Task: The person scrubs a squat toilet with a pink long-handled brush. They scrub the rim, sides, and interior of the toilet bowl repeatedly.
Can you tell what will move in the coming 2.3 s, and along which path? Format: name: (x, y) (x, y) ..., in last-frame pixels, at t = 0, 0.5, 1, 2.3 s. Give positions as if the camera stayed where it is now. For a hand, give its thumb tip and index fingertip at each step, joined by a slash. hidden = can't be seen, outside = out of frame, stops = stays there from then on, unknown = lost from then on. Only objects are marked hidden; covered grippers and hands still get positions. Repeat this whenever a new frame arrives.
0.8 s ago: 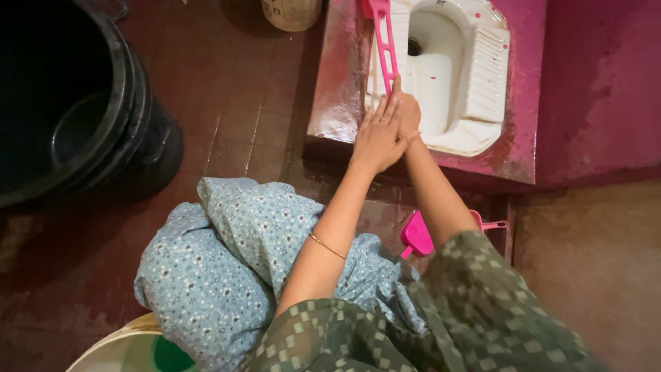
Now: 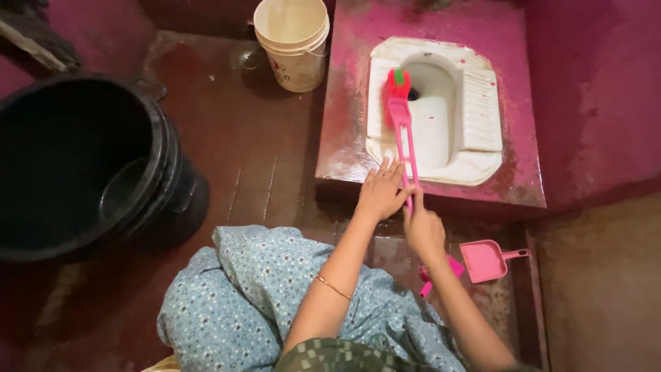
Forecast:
pink long-handled toilet brush: (404, 135) (401, 137) (403, 113) (400, 156)
left hand: (411, 188)/(399, 162) (406, 186)/(394, 161) (409, 188)/(398, 163) (423, 199)/(411, 201)
right hand: (408, 211)/(420, 191) (410, 207)/(422, 185) (400, 163)/(414, 145) (406, 239)/(422, 213)

